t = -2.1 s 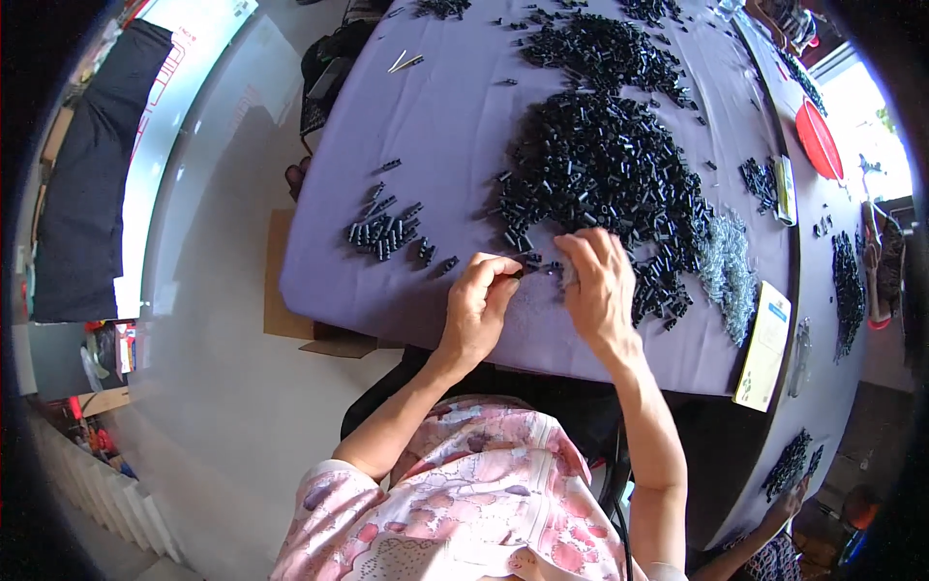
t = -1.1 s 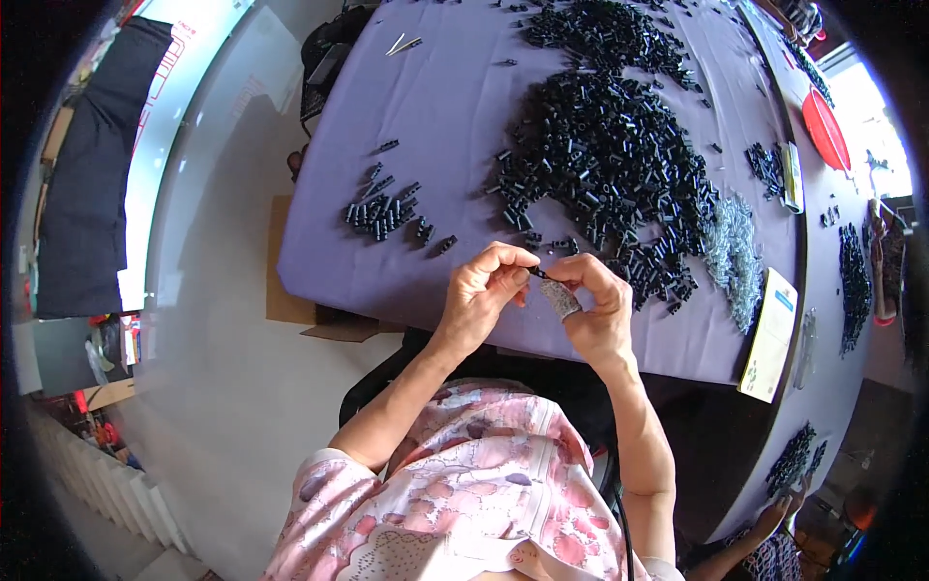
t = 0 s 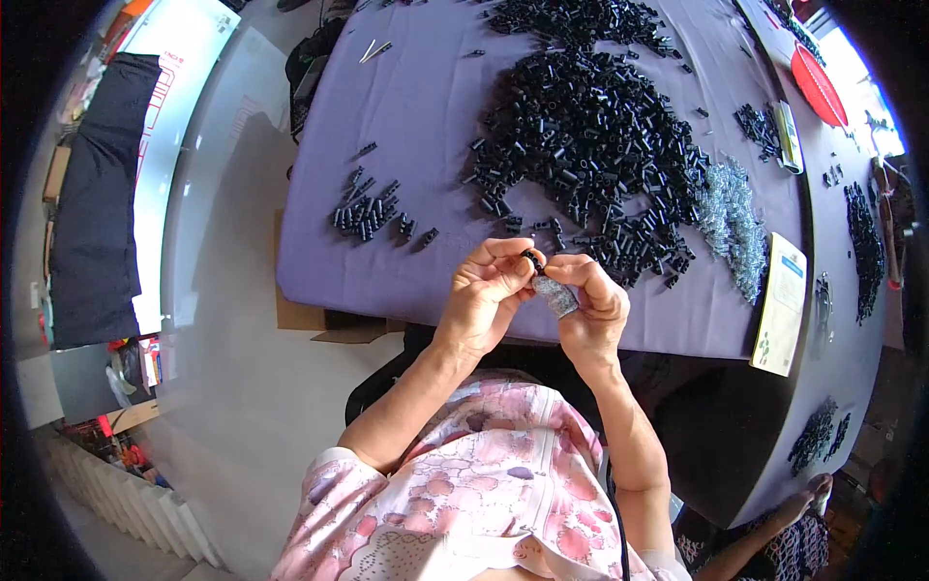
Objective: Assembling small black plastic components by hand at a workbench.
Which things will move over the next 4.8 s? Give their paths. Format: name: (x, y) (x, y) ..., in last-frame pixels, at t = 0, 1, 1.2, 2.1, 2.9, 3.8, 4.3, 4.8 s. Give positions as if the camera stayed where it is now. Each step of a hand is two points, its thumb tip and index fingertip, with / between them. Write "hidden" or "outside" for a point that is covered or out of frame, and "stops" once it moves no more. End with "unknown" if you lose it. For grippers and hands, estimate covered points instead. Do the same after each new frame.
black plastic clip piece: (528, 257) (532, 256) (538, 261) (549, 284) (432, 242) stops
black plastic clip piece: (539, 269) (541, 267) (546, 273) (556, 295) hidden hidden hidden hidden
left hand: (521, 263)/(522, 242) (524, 264)/(526, 240) (532, 267)/(531, 233) (541, 283)/(546, 244) (472, 260)/(466, 252) (532, 234)/(533, 219) (542, 227)/(547, 216) (513, 203)/(518, 198)
right hand: (547, 290)/(550, 275) (539, 280)/(553, 273) (541, 287)/(563, 275) (537, 309)/(544, 280) (697, 280)/(699, 269) (717, 284)/(722, 265) (711, 286)/(717, 265) (711, 284)/(714, 262)

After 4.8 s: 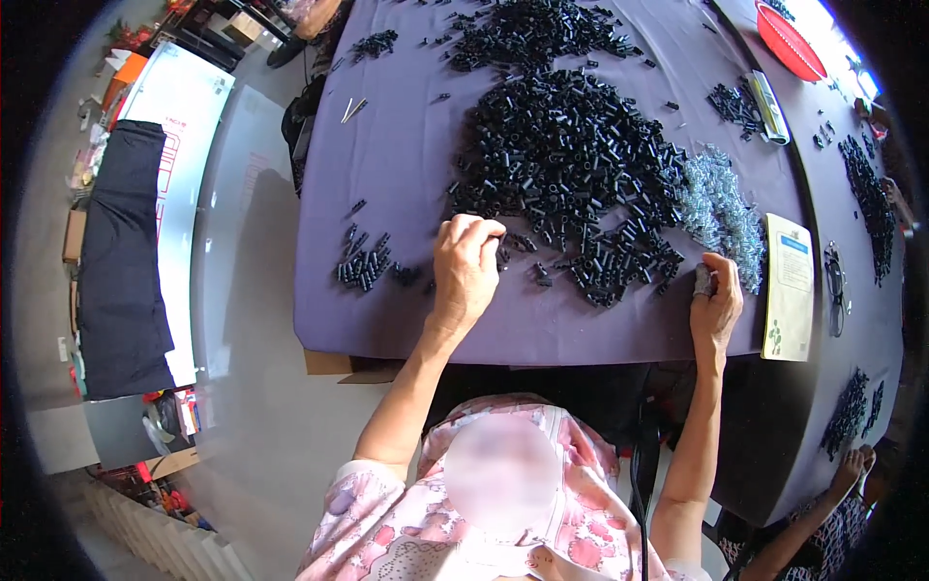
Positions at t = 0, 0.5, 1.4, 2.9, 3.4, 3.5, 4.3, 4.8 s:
black plastic clip piece: hidden hidden (498, 232) (541, 295) (532, 300) (520, 297) (439, 291) (436, 289)
small metal spring: hidden hidden hidden (544, 301) (536, 296) (523, 292) hidden hidden
left hand: (495, 238)/(498, 233) (476, 236)/(477, 232) (493, 232)/(492, 225) (530, 293)/(537, 284) (524, 298)/(529, 292) (508, 296)/(514, 288) (426, 290)/(432, 281) (423, 289)/(428, 278)
right hand: (709, 281)/(708, 258) (714, 281)/(709, 254) (711, 284)/(709, 259) (556, 320)/(555, 293) (552, 311)/(546, 288) (539, 309)/(534, 289) (474, 268)/(465, 258) (476, 268)/(461, 259)

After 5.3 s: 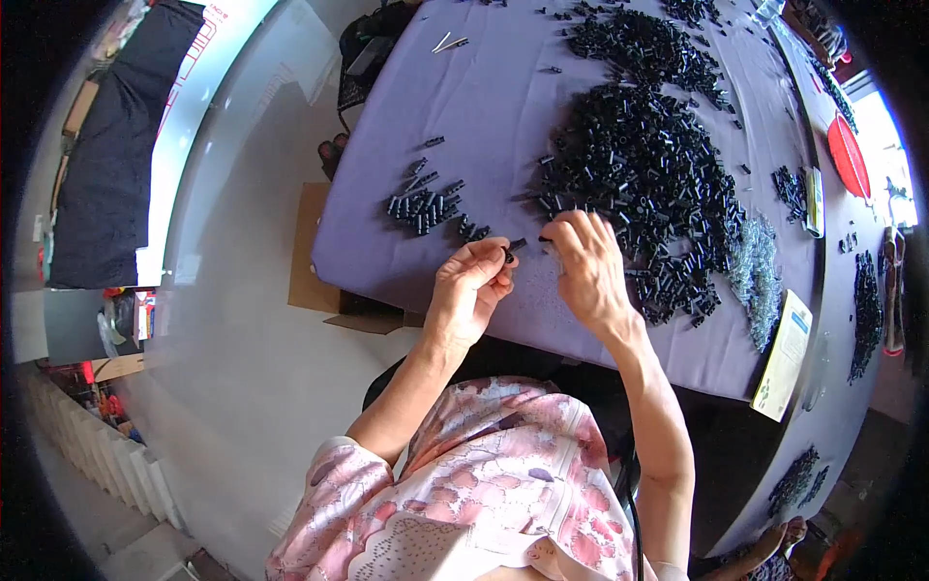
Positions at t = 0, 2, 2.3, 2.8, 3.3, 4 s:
black plastic clip piece: (508, 256) (595, 284) (604, 301) (611, 317) (619, 327) (490, 241)
black plastic clip piece: (544, 238) (605, 292) (607, 313) (613, 327) (621, 333) hidden
left hand: (494, 252)/(500, 242) (588, 284)/(593, 267) (600, 294)/(594, 262) (608, 310)/(604, 272) (610, 321)/(605, 282) (507, 268)/(506, 261)
right hand: (567, 254)/(552, 234) (607, 309)/(610, 298) (593, 331)/(618, 287) (596, 335)/(609, 304) (605, 334)/(614, 311) (599, 340)/(599, 311)

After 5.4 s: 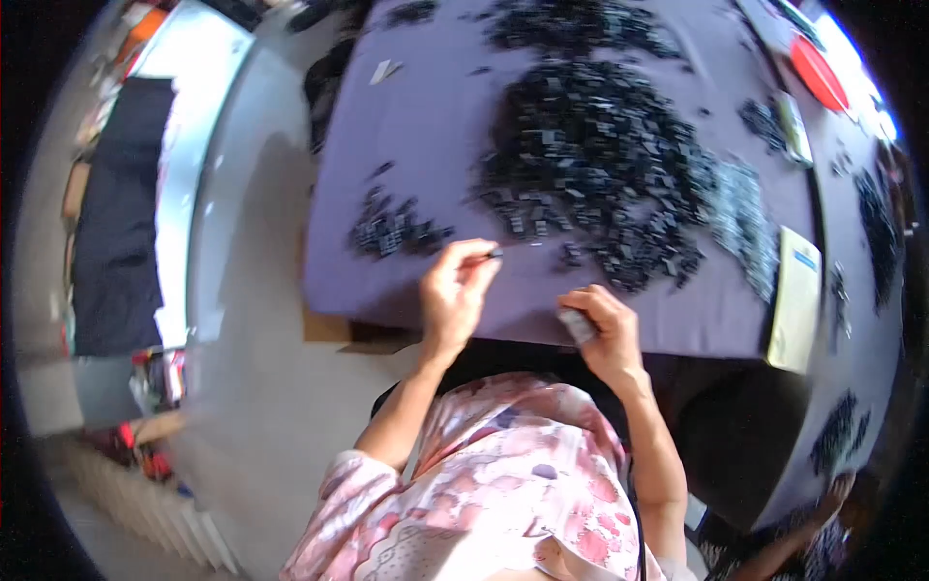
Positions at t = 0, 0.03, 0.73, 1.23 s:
black plastic clip piece: (493, 254) (493, 255) (533, 268) (536, 270)
left hand: (493, 262)/(489, 250) (494, 263)/(490, 251) (532, 274)/(531, 265) (534, 275)/(533, 267)
right hand: (573, 318)/(565, 301) (568, 316)/(564, 302) (729, 288)/(732, 269) (723, 290)/(725, 270)

